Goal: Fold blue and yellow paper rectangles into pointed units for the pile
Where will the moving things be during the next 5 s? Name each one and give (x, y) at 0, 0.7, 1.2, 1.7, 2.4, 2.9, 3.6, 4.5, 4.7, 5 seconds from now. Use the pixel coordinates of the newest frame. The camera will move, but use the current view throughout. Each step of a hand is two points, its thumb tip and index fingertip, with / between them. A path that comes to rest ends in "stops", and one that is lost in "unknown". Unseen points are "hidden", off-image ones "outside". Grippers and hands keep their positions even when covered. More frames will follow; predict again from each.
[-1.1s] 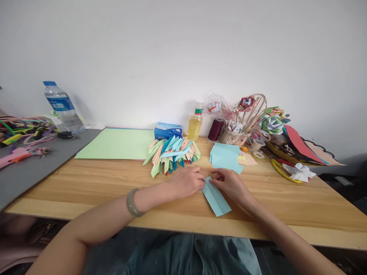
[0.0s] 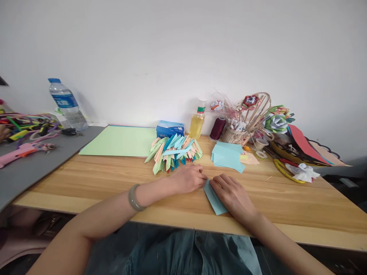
light blue paper folded into a pointed strip: (214, 198) (215, 198) (215, 197) (215, 180) (216, 181) (215, 181) (215, 180) (213, 183) (220, 193) (219, 194)
right hand: (214, 184)/(213, 188) (217, 186)/(210, 184) (234, 206)/(225, 204) (221, 192)/(215, 191) (219, 192)/(214, 194) (216, 187)/(218, 194) (219, 186)/(217, 188) (216, 196)/(211, 192) (216, 178)/(214, 177) (215, 179)/(211, 180)

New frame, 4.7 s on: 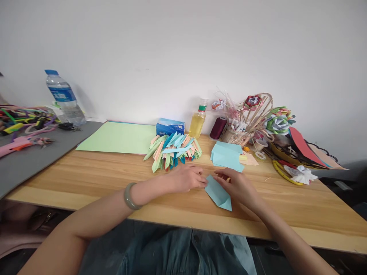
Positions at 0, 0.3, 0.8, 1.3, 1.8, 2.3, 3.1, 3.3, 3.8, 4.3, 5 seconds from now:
right hand: (215, 177)/(213, 176) (214, 178)/(210, 179) (216, 183)/(212, 186) (215, 186)/(213, 189) (218, 185)/(209, 184) (224, 191)/(216, 190) (230, 204)/(223, 197) (232, 197)/(224, 195) (228, 193)/(226, 198) (228, 191)/(227, 197) (228, 191)/(230, 197)

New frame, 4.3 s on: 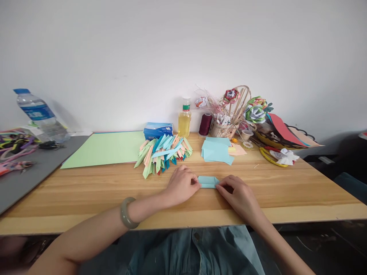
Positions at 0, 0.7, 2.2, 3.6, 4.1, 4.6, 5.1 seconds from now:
right hand: (219, 185)/(219, 190) (220, 184)/(222, 190) (229, 198)/(215, 189) (219, 188)/(211, 184) (218, 183)/(214, 187) (215, 181)/(215, 188) (213, 181)/(216, 186)

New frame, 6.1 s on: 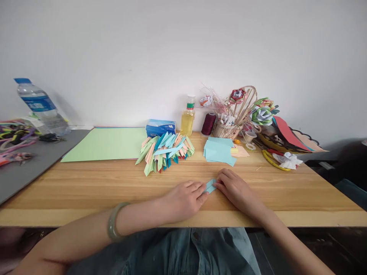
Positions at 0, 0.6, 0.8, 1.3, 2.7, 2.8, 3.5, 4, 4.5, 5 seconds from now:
light blue paper folded into a pointed strip: (210, 186) (208, 188) (209, 188) (208, 187) (205, 186) (205, 185) (203, 184) (205, 185) (203, 183) (199, 171)
left hand: (202, 200)/(207, 193) (198, 207)/(205, 197) (198, 206)/(205, 197) (198, 209)/(204, 197) (199, 184)/(195, 188) (197, 181)/(195, 185) (197, 179)/(190, 181) (193, 178)/(194, 179) (199, 182)/(196, 184) (196, 172)/(195, 175)
right hand: (215, 182)/(218, 186) (214, 181)/(219, 184) (223, 176)/(220, 179) (222, 200)/(210, 181) (214, 187)/(212, 193) (212, 185)/(213, 191) (212, 182)/(216, 186) (219, 182)/(217, 182) (207, 184)/(210, 191) (202, 172)/(200, 176)

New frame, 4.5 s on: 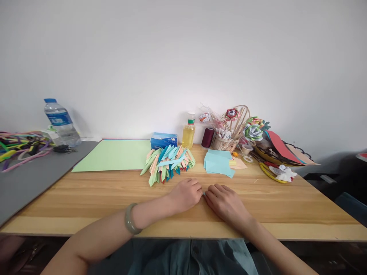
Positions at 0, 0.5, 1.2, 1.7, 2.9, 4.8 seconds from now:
light blue paper folded into a pointed strip: (204, 194) (199, 182) (202, 188) (199, 178) (200, 181) (200, 186)
left hand: (199, 193)/(197, 195) (196, 183)/(196, 186) (198, 189)/(197, 191) (199, 178)/(198, 180) (196, 179)/(196, 184) (187, 186)/(186, 189)
right hand: (207, 194)/(210, 202) (202, 183)/(201, 187) (205, 187)/(208, 193) (203, 182)/(208, 192) (204, 182)/(209, 190) (208, 181)/(208, 193)

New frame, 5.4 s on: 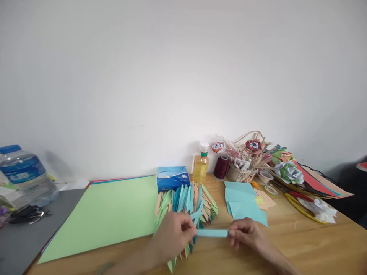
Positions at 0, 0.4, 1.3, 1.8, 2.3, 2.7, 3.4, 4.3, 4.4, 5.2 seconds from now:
light blue paper folded into a pointed strip: (212, 233) (175, 191) (170, 197) stops
light blue paper rectangle: hidden hidden (247, 204) (245, 255) (245, 251) (245, 251) (243, 250) (245, 253) (245, 253) (249, 254)
left hand: (194, 230)/(194, 237) (168, 202)/(166, 203) outside/(250, 262) (236, 262)/(237, 268) (236, 263)/(240, 269) (228, 254)/(232, 255) (228, 257)/(234, 258) (228, 261)/(235, 265) (231, 261)/(238, 261) (245, 274)/(251, 263)
right hand: (228, 229)/(230, 241) (250, 199)/(245, 203) (248, 208)/(245, 207) (260, 260)/(252, 263) (260, 255)/(254, 257) (256, 246)/(253, 240) (255, 244)/(254, 238) (256, 243)/(255, 241) (256, 243)/(255, 240) outside/(249, 264)

